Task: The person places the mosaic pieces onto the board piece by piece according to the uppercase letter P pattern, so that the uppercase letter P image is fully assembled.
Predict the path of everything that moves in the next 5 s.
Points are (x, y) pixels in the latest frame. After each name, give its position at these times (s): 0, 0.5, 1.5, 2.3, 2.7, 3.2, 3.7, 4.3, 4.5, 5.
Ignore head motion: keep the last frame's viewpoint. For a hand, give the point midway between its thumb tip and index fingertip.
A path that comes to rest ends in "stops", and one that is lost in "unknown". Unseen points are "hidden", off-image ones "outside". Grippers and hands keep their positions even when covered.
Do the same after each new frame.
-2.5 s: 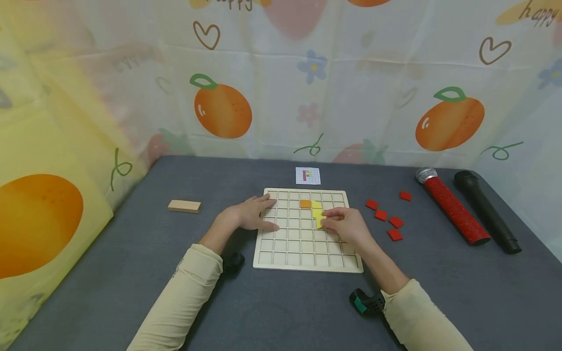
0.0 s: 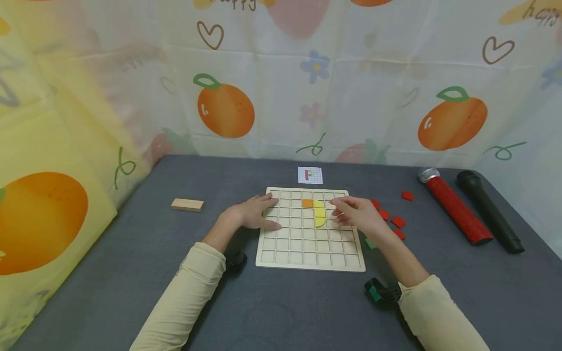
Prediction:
green square mosaic piece: (371, 244) (371, 244) (373, 244) (373, 233) (365, 226) (342, 222) (326, 219) (314, 221) (311, 221) (308, 222)
right hand: (326, 203) (349, 199) (361, 240) (365, 232) (357, 223) (338, 219) (321, 216) (309, 217) (307, 218) (304, 218)

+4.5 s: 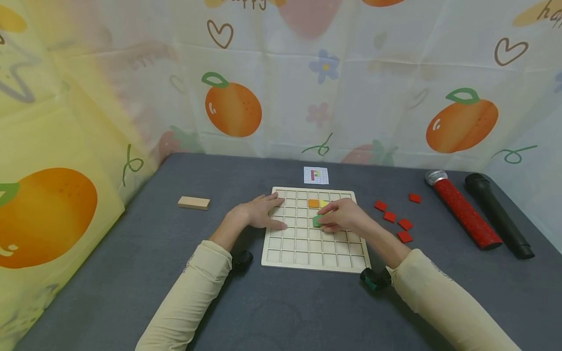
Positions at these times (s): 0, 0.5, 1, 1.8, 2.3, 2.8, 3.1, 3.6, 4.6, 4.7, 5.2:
right hand: (313, 218) (309, 218) (309, 216) (341, 202) (364, 205) (380, 213) (387, 217) (395, 225) (396, 234) (396, 234) (391, 228)

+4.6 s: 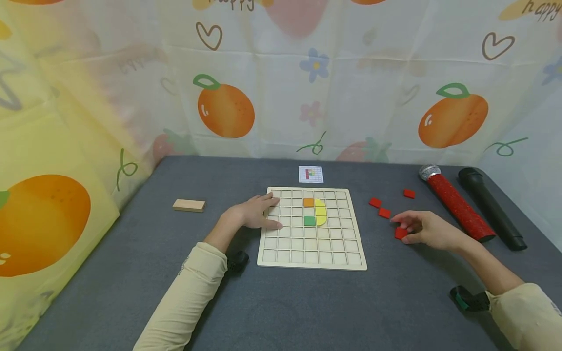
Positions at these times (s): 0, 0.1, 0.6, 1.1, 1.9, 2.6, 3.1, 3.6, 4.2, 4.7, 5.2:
red square mosaic piece: (400, 233) (402, 232) (395, 225) (370, 214) (334, 205) (314, 201) (306, 200) (300, 200) stops
right hand: (390, 231) (391, 230) (385, 224) (364, 212) (328, 204) (309, 198) (299, 198) stops

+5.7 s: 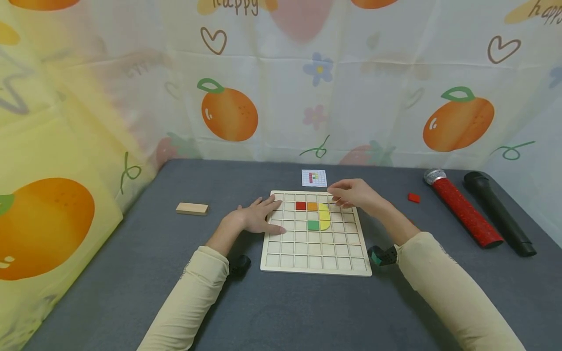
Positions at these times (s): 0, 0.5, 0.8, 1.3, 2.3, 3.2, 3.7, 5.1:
red square mosaic piece: (406, 224) (406, 224) (406, 224) (406, 224) (408, 224) (394, 213) (370, 212) (315, 211)
right hand: (323, 190) (353, 188) (367, 192) (387, 199) (394, 221) (387, 210) (365, 210) (310, 210)

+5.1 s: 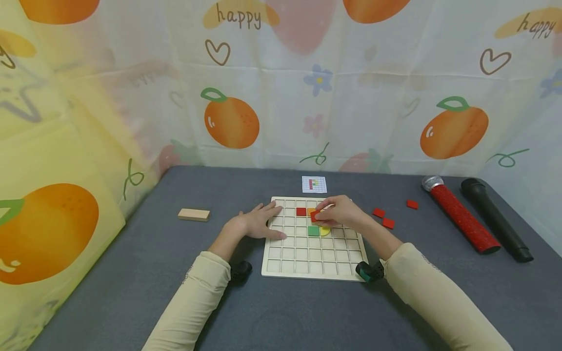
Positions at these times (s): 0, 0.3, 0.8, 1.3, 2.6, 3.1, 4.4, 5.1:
red square mosaic piece: (315, 216) (310, 217) (304, 219) stops
right hand: (310, 215) (303, 214) (299, 216) (297, 217) (348, 199) (370, 204) (378, 220) (379, 219)

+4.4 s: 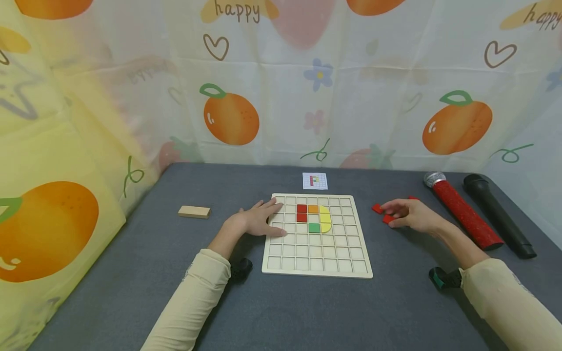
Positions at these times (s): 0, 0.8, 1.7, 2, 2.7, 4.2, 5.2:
red square mosaic piece: (388, 219) (389, 219) (392, 217) (393, 213) (385, 207) (335, 217) (309, 225)
right hand: (379, 216) (380, 215) (380, 216) (382, 212) (375, 207) (330, 214) (303, 222)

